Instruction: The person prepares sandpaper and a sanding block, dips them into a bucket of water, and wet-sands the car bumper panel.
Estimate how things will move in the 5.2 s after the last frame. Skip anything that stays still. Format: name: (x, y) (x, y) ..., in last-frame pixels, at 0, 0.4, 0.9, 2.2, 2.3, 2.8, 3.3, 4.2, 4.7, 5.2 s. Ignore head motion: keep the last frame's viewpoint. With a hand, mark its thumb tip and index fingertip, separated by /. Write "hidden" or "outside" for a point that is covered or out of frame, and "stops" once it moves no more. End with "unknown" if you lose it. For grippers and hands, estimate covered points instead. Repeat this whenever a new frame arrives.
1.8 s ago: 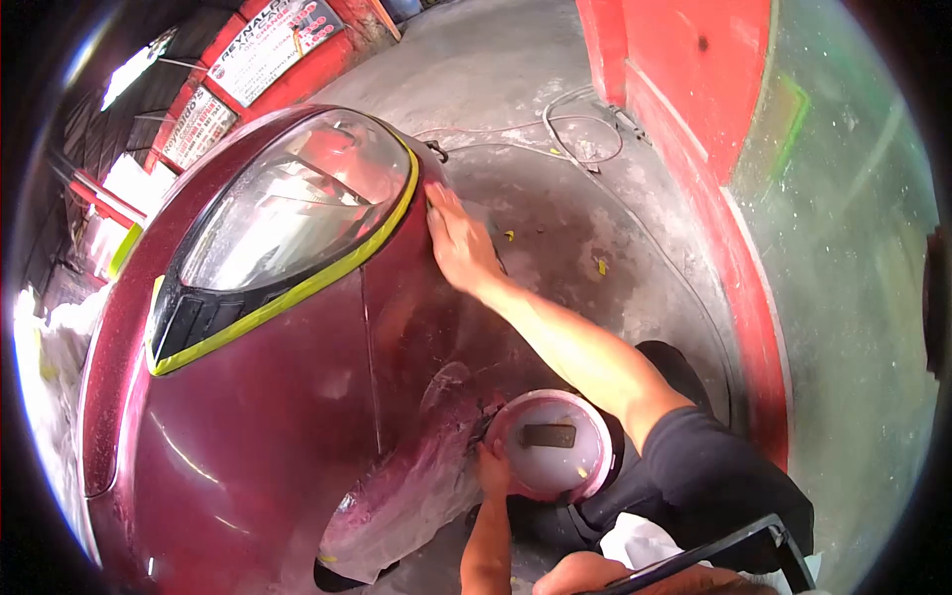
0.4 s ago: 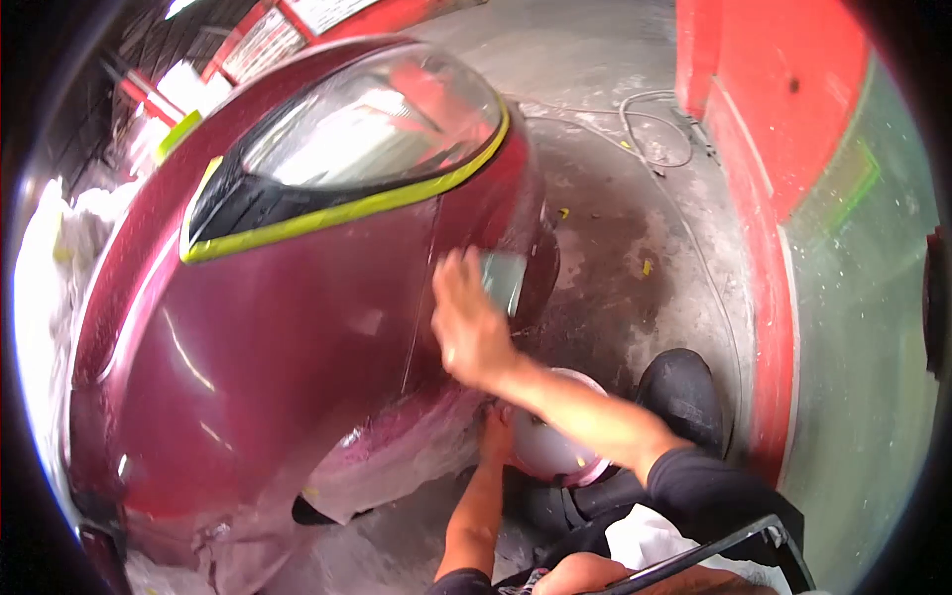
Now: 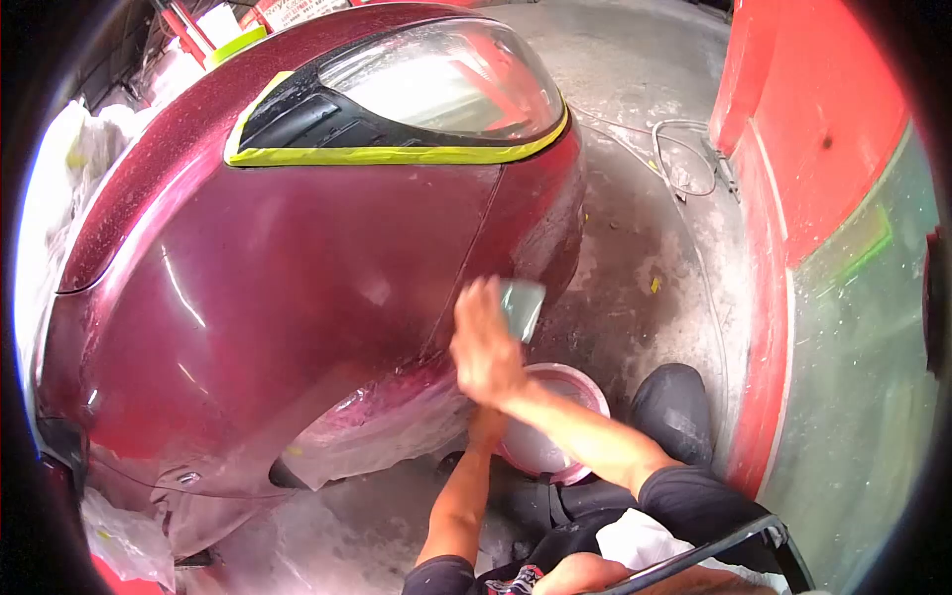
grey sandpaper folded around a yellow pad: (516, 308) (505, 319) (523, 290) (526, 306) (576, 242) (540, 283) (526, 287) (477, 301) (507, 272) (479, 293)
right hand: (465, 309)/(476, 265) (448, 338)/(455, 298) (459, 306)/(469, 262) (476, 335)/(484, 295) (522, 250)/(542, 211) (481, 296)/(497, 252) (501, 330)/(479, 323) (476, 351)/(429, 349) (504, 322)/(463, 323) (478, 339)/(438, 342)

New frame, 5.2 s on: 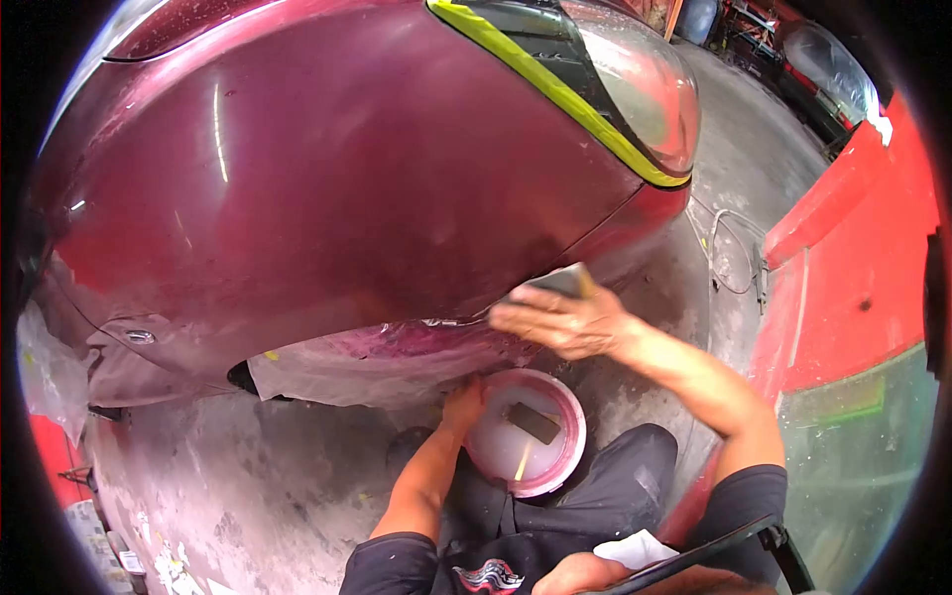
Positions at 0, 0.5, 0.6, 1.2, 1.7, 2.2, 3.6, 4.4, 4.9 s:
grey sandpaper folded around a yellow pad: (558, 284) (575, 287) (558, 287) (549, 290) (574, 275) (586, 294) (657, 290) (704, 246) (710, 239)
right hand: (532, 326)/(497, 312) (537, 328)/(508, 309) (534, 333)/(499, 317) (525, 338)/(489, 320) (551, 319)/(516, 302) (518, 315)/(524, 278) (612, 276)/(642, 249) (696, 214)/(700, 200) (694, 208)/(700, 187)

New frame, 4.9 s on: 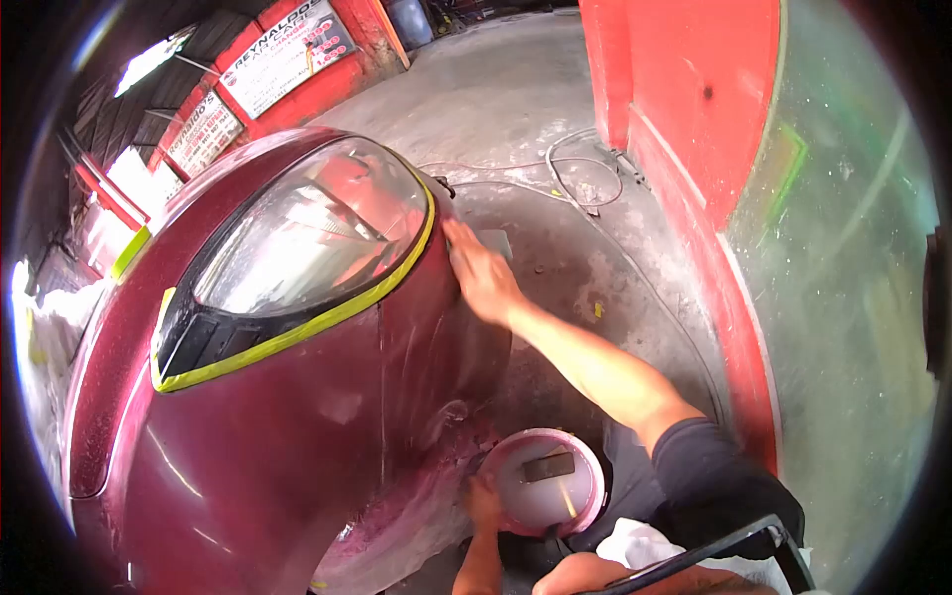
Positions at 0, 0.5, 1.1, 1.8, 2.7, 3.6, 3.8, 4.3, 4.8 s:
grey sandpaper folded around a yellow pad: (494, 247) (492, 257) (478, 285) (464, 331) (454, 346) (493, 270) (472, 288) (482, 286) (490, 284)
right hand: (453, 247)/(448, 219) (453, 264)/(447, 230) (428, 310)/(426, 264) (411, 353)/(411, 310) (402, 371)/(393, 328) (438, 273)/(441, 242) (422, 315)/(415, 270) (457, 253)/(462, 229) (458, 286)/(462, 255)

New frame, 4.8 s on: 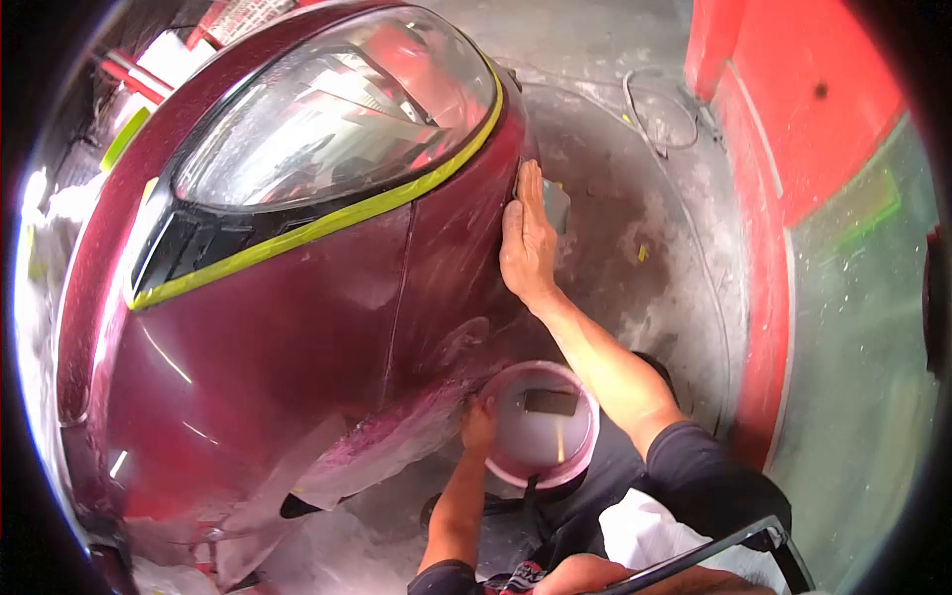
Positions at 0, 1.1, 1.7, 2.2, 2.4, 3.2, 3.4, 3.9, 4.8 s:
grey sandpaper folded around a yellow pad: (552, 205) (495, 363) (503, 350) (533, 413) (537, 394) (558, 274) (512, 327) (559, 262) (550, 269)
right hand: (514, 198)/(526, 162) (460, 368)/(480, 337) (460, 354)/(477, 319) (540, 400)/(542, 399) (529, 402)/(530, 398) (520, 252)/(545, 226) (463, 330)/(486, 290) (532, 246)/(545, 215) (508, 261)/(528, 226)

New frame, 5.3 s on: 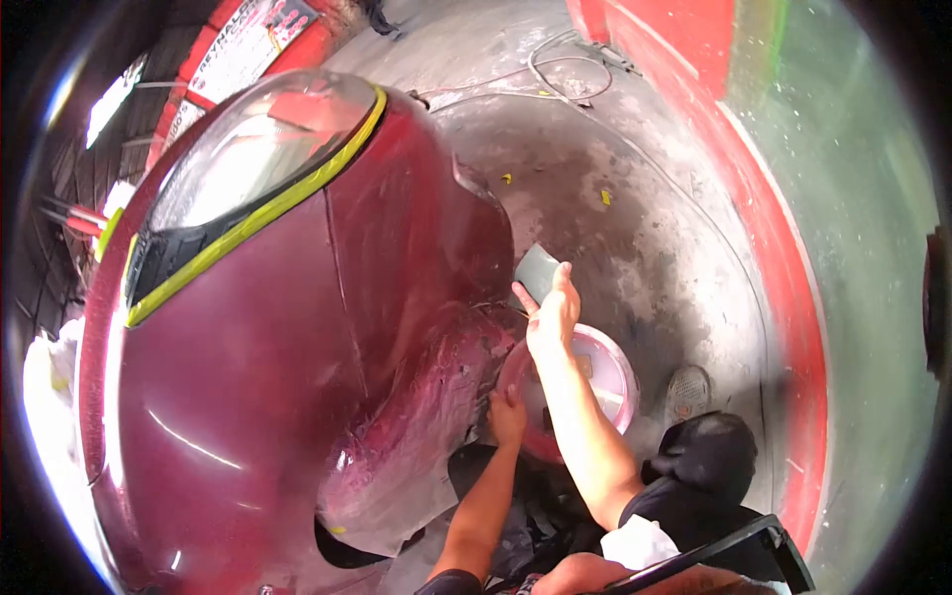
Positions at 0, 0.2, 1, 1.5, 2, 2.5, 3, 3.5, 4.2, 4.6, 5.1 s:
grey sandpaper folded around a yellow pad: (537, 272) (572, 250) (516, 281) (535, 275) (530, 273) (507, 284) (508, 301) (525, 306) hidden hidden (534, 248)
brown rectangular sanding block: (582, 364) (574, 367) (551, 374) (537, 378) (526, 312) (545, 298) (535, 309) (557, 343) hidden hidden hidden
left hand: (511, 389)/(498, 391) (562, 398)/(547, 385) (571, 393)/(562, 388) (526, 376)/(525, 368) (516, 316)/(512, 310) (478, 292)/(479, 267) (474, 304)/(481, 272) (521, 309)/(502, 273) (531, 376)/(514, 358) (507, 397)/(488, 387) (515, 396)/(495, 394)
right hand: (555, 256)/(540, 250) (565, 247)/(559, 239) (528, 248)/(520, 255) (546, 280)/(546, 266) (527, 308)/(520, 275) (557, 277)/(556, 239) (539, 293)/(528, 268) (546, 310)/(523, 293) (543, 390)/(541, 373) (558, 393)/(553, 376) (528, 258)/(538, 238)

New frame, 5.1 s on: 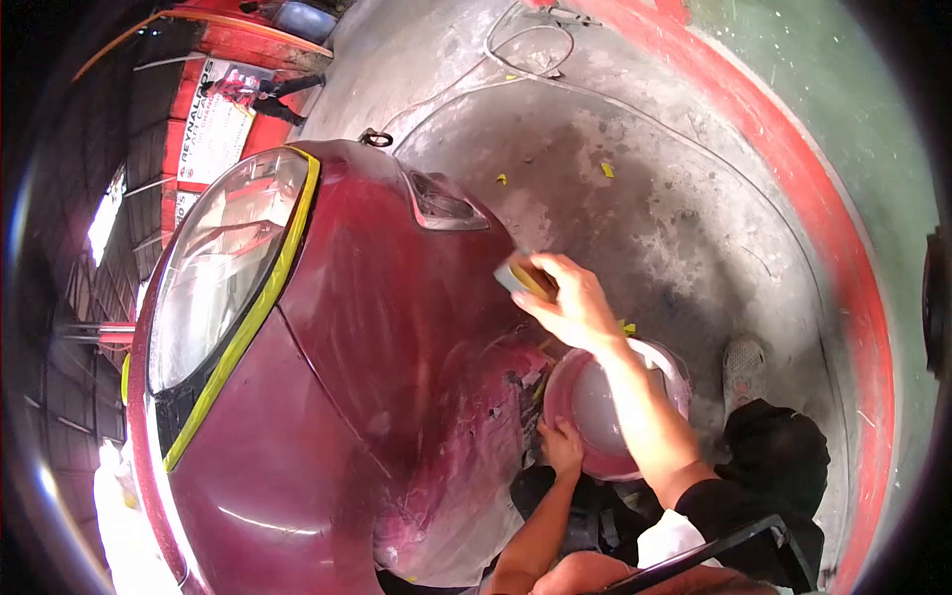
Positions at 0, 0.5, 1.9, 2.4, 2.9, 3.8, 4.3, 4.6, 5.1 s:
grey sandpaper folded around a yellow pad: (525, 277) (426, 285) (436, 315) (436, 232) (446, 284) (444, 290) (435, 279) (420, 282) (431, 245)
right hand: (520, 291)/(527, 263) (427, 317)/(429, 275) (438, 337)/(437, 305) (431, 254)/(433, 224) (450, 306)/(444, 271) (438, 301)/(439, 264) (436, 300)/(431, 263) (419, 303)/(415, 265) (426, 262)/(430, 228)

